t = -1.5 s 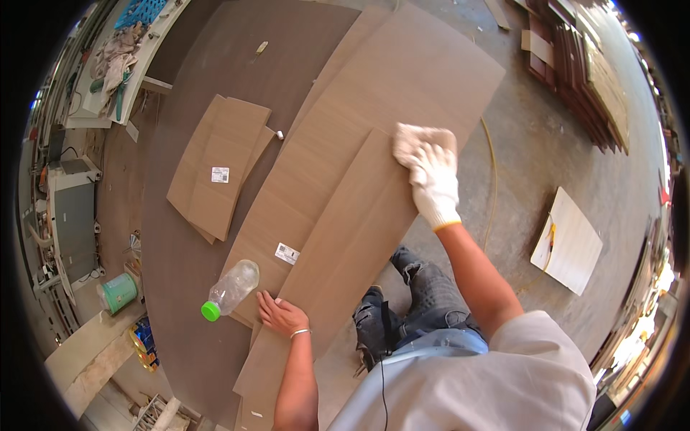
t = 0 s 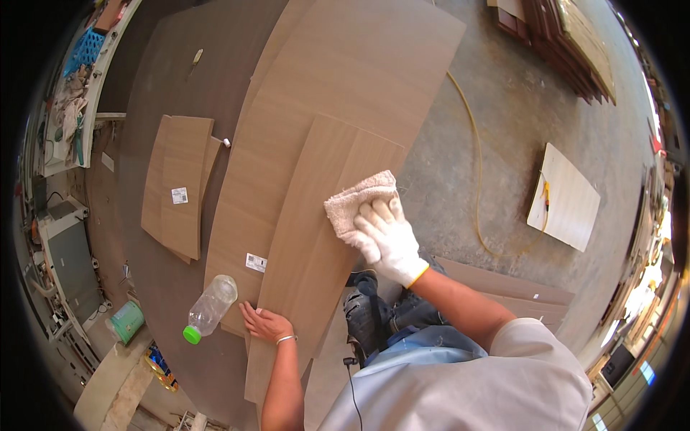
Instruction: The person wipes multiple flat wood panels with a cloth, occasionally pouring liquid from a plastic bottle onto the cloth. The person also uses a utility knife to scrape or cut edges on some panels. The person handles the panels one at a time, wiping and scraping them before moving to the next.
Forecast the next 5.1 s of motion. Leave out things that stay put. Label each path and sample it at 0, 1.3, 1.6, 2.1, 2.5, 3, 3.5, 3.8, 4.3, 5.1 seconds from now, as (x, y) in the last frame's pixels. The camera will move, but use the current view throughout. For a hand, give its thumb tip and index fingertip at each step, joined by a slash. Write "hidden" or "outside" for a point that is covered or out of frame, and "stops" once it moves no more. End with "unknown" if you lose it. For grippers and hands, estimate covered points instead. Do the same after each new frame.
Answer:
pale pink folded cloth: (359, 205) (329, 240) (352, 239) (358, 209) (386, 164) (299, 182) (267, 278) (248, 344) (245, 382) (266, 388)
left hand: (257, 308)/(245, 302) (251, 314)/(238, 304) (252, 313)/(240, 303) (255, 310)/(243, 302) (259, 305)/(246, 299) (261, 301)/(246, 295) (301, 358)/(284, 355) (306, 345)/(291, 341) (315, 334)/(304, 328) (320, 333)/(293, 326)
right hand: (363, 237)/(361, 220) (345, 245)/(329, 227) (354, 280)/(349, 260) (358, 255)/(346, 233) (376, 210)/(371, 192) (305, 209)/(294, 199) (288, 295)/(272, 286) (264, 350)/(250, 345) (256, 383)/(247, 383) (268, 387)/(264, 387)

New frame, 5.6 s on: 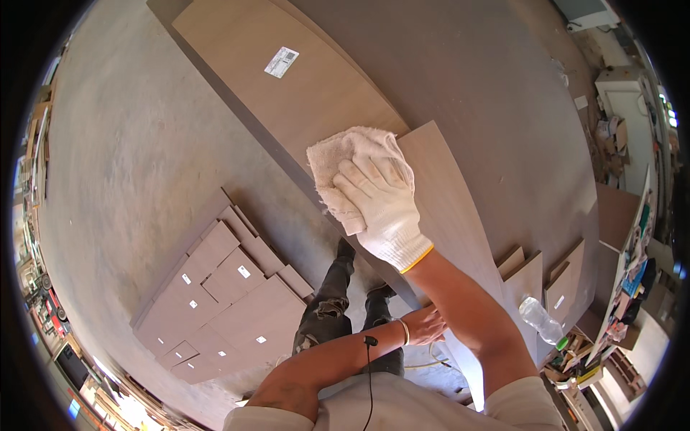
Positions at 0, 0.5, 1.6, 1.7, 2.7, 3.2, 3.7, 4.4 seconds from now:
pale pink folded cloth: (354, 167) (361, 162) (377, 153) (419, 125) (362, 151) (422, 150) (384, 226) (443, 318)
left hand: (445, 338)/(457, 315) (446, 338)/(459, 314) (447, 338)/(462, 313) (449, 338)/(463, 312) (444, 340)/(459, 318) (445, 340)/(458, 318) (443, 331)/(462, 310) (394, 167)/(408, 136)
right hand: (365, 186)/(360, 171) (366, 205)/(359, 182) (392, 166)/(387, 154) (401, 159)/(397, 146) (366, 182)/(360, 164) (415, 190)/(414, 170) (391, 259)/(387, 244) (423, 343)/(425, 332)

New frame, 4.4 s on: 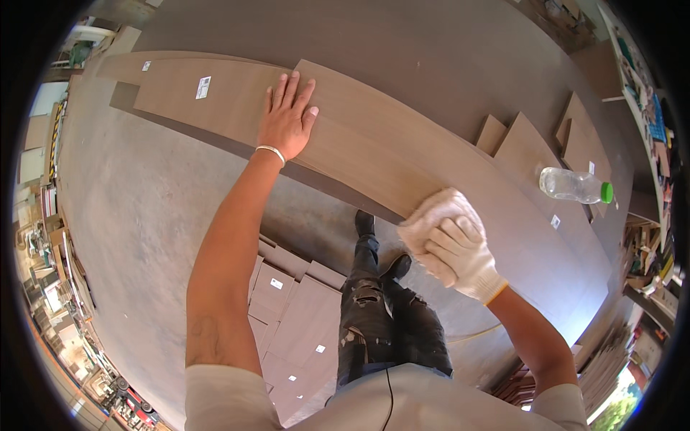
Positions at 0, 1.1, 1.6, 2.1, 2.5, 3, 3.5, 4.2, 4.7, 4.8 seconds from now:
pale pink folded cloth: (440, 223) (385, 192) (473, 251) (546, 326) (474, 239) (566, 346) (568, 319) (473, 188) (578, 251) (581, 256)
left hand: (313, 107)/(311, 79) (301, 104)/(297, 78) (295, 101)/(290, 73) (302, 84)/(280, 65) (299, 77)/(277, 60) (296, 80)/(273, 63) (297, 88)/(276, 70) (312, 107)/(290, 85) (331, 119)/(308, 91) (347, 122)/(338, 92)
right hand: (433, 262)/(426, 246) (354, 216)/(362, 199) (447, 267)/(454, 247) (532, 330)/(535, 325) (460, 249)/(465, 239) (554, 344)/(553, 344) (552, 318)/(559, 311) (448, 207)/(448, 199) (573, 241)/(577, 237) (572, 249)/(581, 237)

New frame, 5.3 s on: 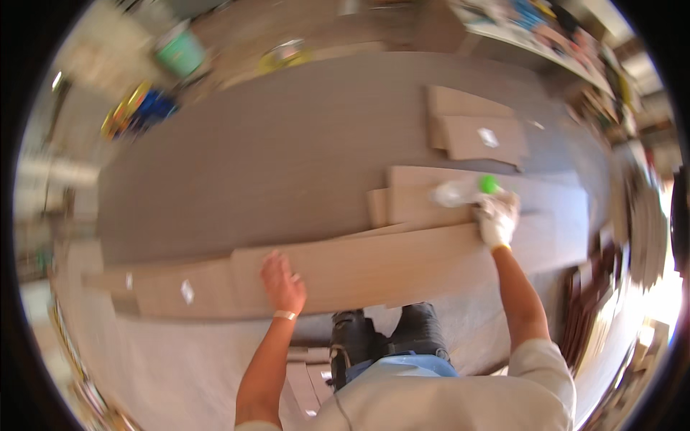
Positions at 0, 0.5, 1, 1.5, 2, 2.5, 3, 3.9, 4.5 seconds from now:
small utility knife: (536, 124) (536, 124) (526, 124) (470, 256) (223, 266) (236, 253) (238, 250) (246, 298) (250, 315)
left hand: (294, 277)/(283, 256) (297, 301)/(281, 281) (368, 325)/(359, 304) (437, 263)/(437, 255) (224, 268)/(229, 273) (237, 249)/(234, 253) (239, 245)/(235, 248) (248, 295)/(242, 298) (251, 315)/(245, 318)
right hand: (486, 206)/(484, 205) (526, 162)/(523, 156) (526, 131)/(523, 128) (465, 259)/(469, 240) (294, 273)/(283, 249) (285, 275)/(273, 251) (286, 274)/(273, 250) (284, 269)/(273, 248) (284, 267)/(272, 246)

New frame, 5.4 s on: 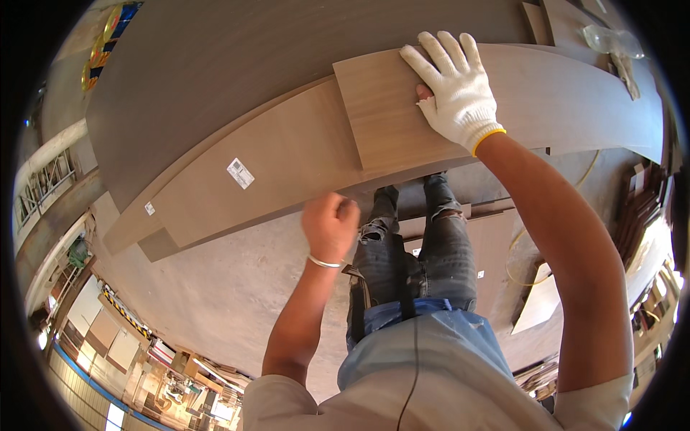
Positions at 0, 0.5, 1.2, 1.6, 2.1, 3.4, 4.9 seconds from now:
long narrow wood panel: (523, 99) (523, 99) (523, 99) (523, 99) (523, 99) (525, 250) (463, 289)
small utility knife: (345, 205) (278, 153) (269, 162) stops
left hand: (350, 202)/(344, 209) (286, 157)/(273, 155) (389, 91)/(391, 59) (385, 94)/(386, 59) (497, 152)/(517, 116) (513, 243)/(502, 234) (469, 281)/(471, 269)
right hand: (426, 84)/(409, 50) (426, 104)/(427, 67) (431, 151)/(427, 114) (425, 218)/(413, 170) (568, 188)/(581, 168) (617, 183)/(614, 175) (478, 185)/(470, 177)

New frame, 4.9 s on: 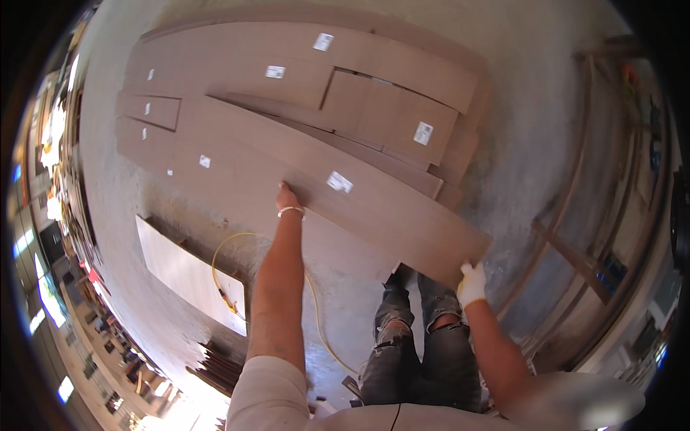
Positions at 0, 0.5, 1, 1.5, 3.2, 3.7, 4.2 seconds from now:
pale pink folded cloth: hidden hidden hidden hidden outside (497, 430) outside
long narrow wood panel: (323, 183) (321, 160) (331, 157) (346, 164) stops
long wood panel with end label: hidden hidden hidden hidden (608, 286) (576, 357) (515, 427)
left hand: (277, 179)/(289, 185) (305, 171)/(306, 181) (306, 172)/(309, 191) (335, 192)/(340, 195) (599, 261)/(591, 252) (545, 328)/(541, 322) (479, 394)/(473, 391)
right hand: (464, 260)/(468, 250) (422, 225)/(430, 229) (428, 209)/(434, 217) (426, 234)/(422, 220) (505, 411)/(509, 411) (494, 425)/(494, 421) outside

